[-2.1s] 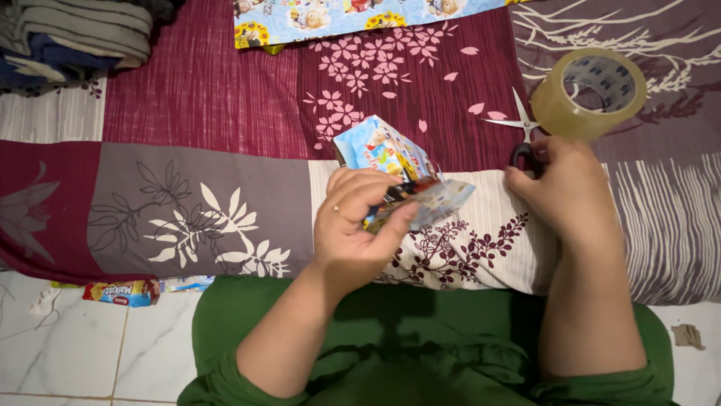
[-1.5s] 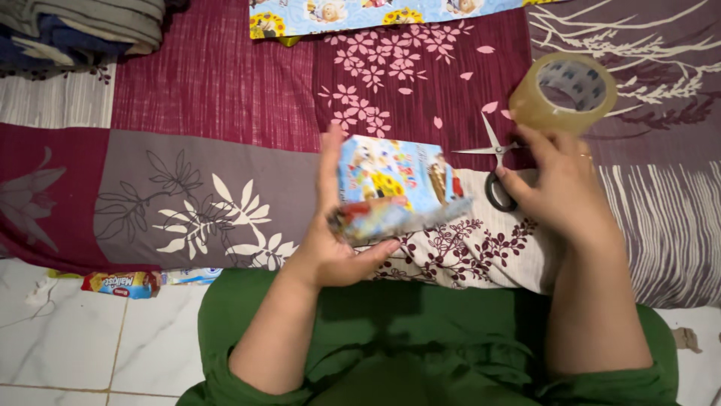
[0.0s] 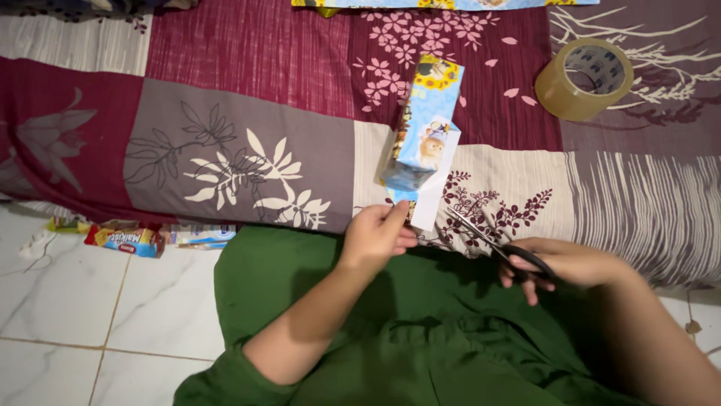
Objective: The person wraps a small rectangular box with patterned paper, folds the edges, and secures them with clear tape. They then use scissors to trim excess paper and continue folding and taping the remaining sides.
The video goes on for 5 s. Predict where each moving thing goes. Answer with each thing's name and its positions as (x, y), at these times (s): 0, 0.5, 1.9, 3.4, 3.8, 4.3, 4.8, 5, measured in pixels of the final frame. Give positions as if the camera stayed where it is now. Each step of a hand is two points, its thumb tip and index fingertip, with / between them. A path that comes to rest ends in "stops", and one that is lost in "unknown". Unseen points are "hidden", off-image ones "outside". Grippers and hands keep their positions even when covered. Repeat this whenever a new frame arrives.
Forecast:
small box wrapped in blue patterned paper: (425, 130) (411, 133) (421, 130) (424, 132) (419, 131) (441, 147) (445, 151) (445, 151)
black-handled scissors: (502, 250) (462, 250) (389, 237) (391, 241) (422, 258) (480, 283) (482, 296) (481, 284)
left hand: (404, 206)/(406, 222) (347, 193)/(348, 195) (350, 196)/(361, 206) (348, 192)/(361, 206) (334, 172)/(335, 189) (421, 239)/(426, 251) (464, 242)/(461, 253) (464, 244)/(462, 254)
right hand: (513, 257)/(508, 277) (476, 262)/(466, 280) (402, 253)/(390, 271) (398, 256)/(392, 283) (436, 271)/(415, 295) (494, 304)/(462, 318) (489, 323)/(467, 325) (487, 305)/(468, 309)

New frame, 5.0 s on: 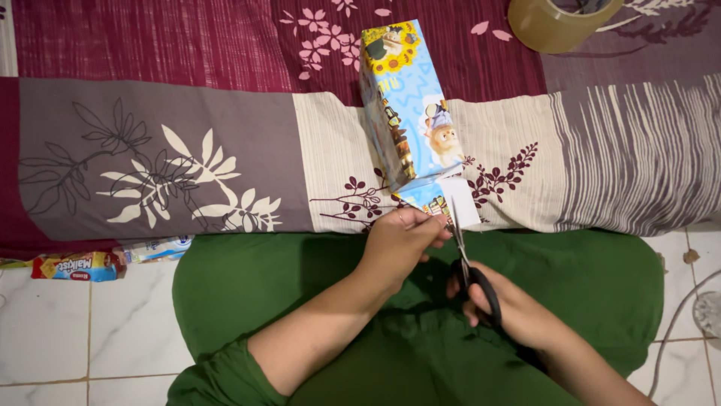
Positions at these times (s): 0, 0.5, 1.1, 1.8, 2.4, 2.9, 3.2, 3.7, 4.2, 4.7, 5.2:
small box wrapped in blue patterned paper: (410, 107) (411, 108) (410, 109) (412, 112) (413, 113) (412, 113) (414, 113) (413, 111) (396, 112) (371, 96) (376, 93)
black-handled scissors: (464, 259) (465, 256) (467, 258) (464, 255) (463, 255) (459, 252) (459, 252) (505, 280) (507, 204) (539, 80) (498, 44)
small scrap of wrapping paper: hidden hidden hidden hidden hidden hidden hidden (458, 203) (473, 187) hidden hidden
left hand: (442, 219)/(441, 229) (441, 219)/(443, 228) (441, 219)/(444, 229) (443, 221)/(444, 232) (443, 223)/(444, 232) (442, 224)/(443, 232) (443, 222)/(444, 231) (439, 218)/(440, 227) (385, 220)/(387, 222) (270, 197)/(275, 186) (342, 170)/(290, 98)
right hand: (471, 288)/(452, 286) (477, 285)/(457, 288) (475, 281)/(464, 295) (473, 279)/(464, 296) (469, 274)/(460, 298) (467, 274)/(462, 294) (466, 274)/(459, 292) (511, 309)/(499, 296) (472, 208)/(508, 188) (499, 91)/(545, 62) (463, 73)/(482, 41)

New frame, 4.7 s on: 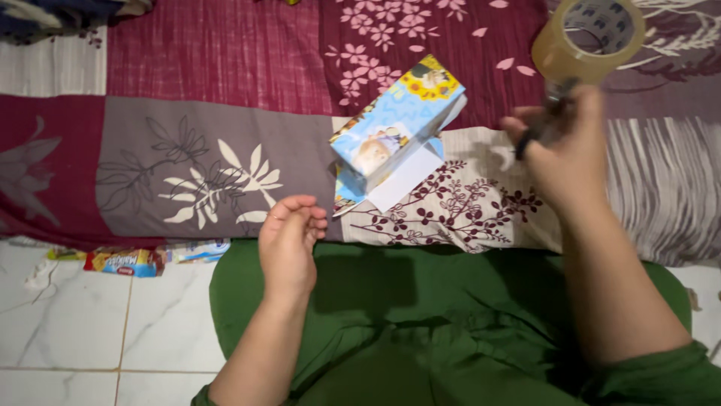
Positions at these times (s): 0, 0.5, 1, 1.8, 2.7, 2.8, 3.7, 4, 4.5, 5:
small box wrapped in blue patterned paper: (398, 124) (403, 122) (394, 124) (399, 127) (407, 126) (408, 122) (392, 129) (424, 122) (444, 117) (435, 136)
black-handled scissors: (548, 113) (494, 85) (502, 119) (504, 117) (470, 116) (468, 126) (403, 174) (363, 190) (411, 177) (481, 86)
small scrap of wrapping paper: hidden hidden hidden hidden (458, 171) hidden hidden hidden hidden (448, 210)
left hand: (304, 209)/(309, 199) (373, 184)/(334, 121) (336, 158)/(328, 87) (386, 176)/(383, 130) (365, 142)/(377, 93) (362, 136)/(379, 87) (369, 184)/(336, 131) (409, 213)/(336, 126) (432, 204)/(353, 113) (392, 175)/(369, 104)
right hand: (512, 122)/(553, 98) (480, 106)/(497, 80) (482, 150)/(497, 137) (490, 132)/(509, 118) (455, 149)/(483, 104) (457, 159)/(482, 103) (424, 214)/(443, 127) (460, 171)/(447, 107) (462, 176)/(490, 145) (526, 119)/(563, 86)

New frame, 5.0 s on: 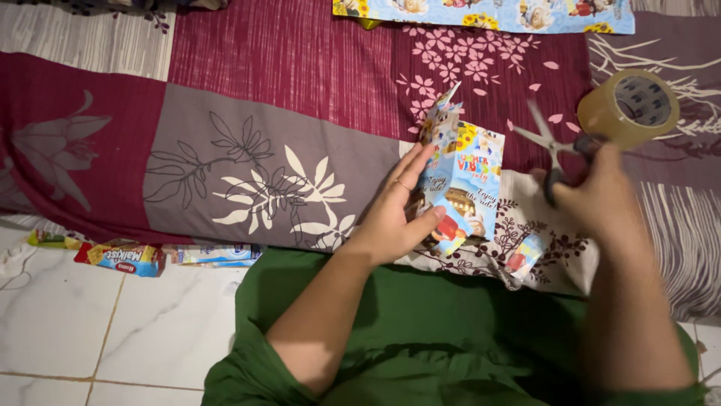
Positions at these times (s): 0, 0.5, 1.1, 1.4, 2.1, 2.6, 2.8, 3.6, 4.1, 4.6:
small box wrapped in blue patterned paper: (464, 183) (456, 180) (451, 171) (452, 173) (456, 173) (458, 173) (457, 174) (460, 179) (465, 174) (478, 184)
black-handled scissors: (554, 149) (532, 154) stops
left hand: (441, 212)/(430, 145) (402, 222)/(391, 165) (372, 208)/(376, 179) (391, 247)/(383, 198) (404, 231)/(385, 185) (397, 230)/(386, 187) (392, 227)/(384, 184) (408, 229)/(401, 193) (424, 249)/(411, 200) (447, 274)/(455, 245)
right hand: (544, 182)/(575, 160) (571, 180)/(599, 158) (427, 232)/(423, 208) (411, 229)/(424, 213) (423, 226)/(425, 207) (419, 239)/(419, 220) (414, 243)/(410, 225) (413, 252)/(415, 223) (424, 255)/(425, 226) (508, 256)/(509, 239)

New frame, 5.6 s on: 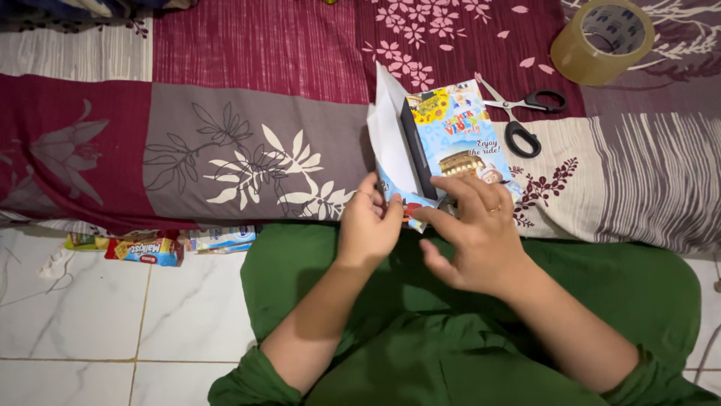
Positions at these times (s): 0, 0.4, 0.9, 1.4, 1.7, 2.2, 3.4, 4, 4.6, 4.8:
small box wrapped in blue patterned paper: (453, 141) (448, 140) (444, 148) (476, 142) (491, 134) (460, 135) (442, 141) (440, 151) (448, 143) (451, 138)
left hand: (398, 198)/(388, 176) (397, 187)/(395, 180) (351, 165)/(364, 148) (410, 156)/(405, 120) (438, 152)/(429, 122) (418, 142)/(401, 105) (420, 169)/(382, 138) (407, 181)/(386, 144) (460, 177)/(416, 144) (438, 172)/(424, 144)
right hand: (429, 245)/(419, 216) (422, 242)/(420, 190) (454, 239)/(450, 202) (536, 152)/(521, 129) (538, 135)/(533, 101) (527, 133)/(517, 113) (515, 139)/(502, 126) (517, 161)/(514, 143) (510, 151)/(500, 148) (514, 150)/(502, 149)

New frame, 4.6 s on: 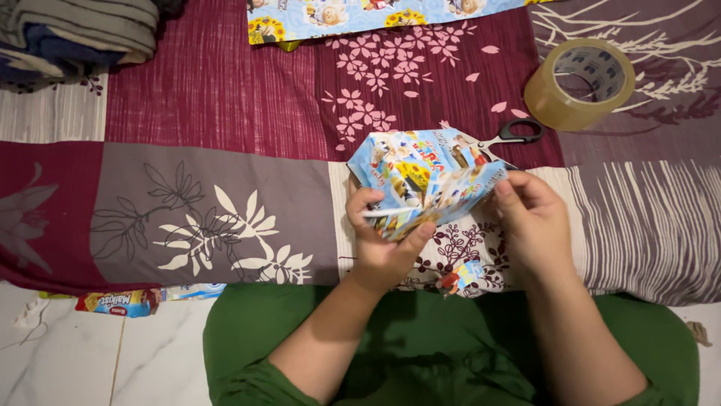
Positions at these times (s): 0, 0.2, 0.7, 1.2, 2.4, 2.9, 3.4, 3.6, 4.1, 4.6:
left hand: (434, 223)/(385, 187) (404, 223)/(392, 189) (413, 218)/(377, 171) (413, 229)/(385, 197) (387, 215)/(374, 234) (376, 212)/(374, 229) (383, 216)/(368, 214) (375, 210)/(367, 210) (386, 250)/(377, 230) (390, 222)/(390, 205)
right hand: (499, 182)/(490, 178) (503, 182)/(492, 180) (503, 179)/(495, 180) (490, 180)/(488, 182) (461, 192)/(469, 189) (459, 191)/(473, 174) (458, 192)/(473, 179) (460, 190)/(473, 178) (438, 218)/(434, 187) (434, 207)/(438, 189)

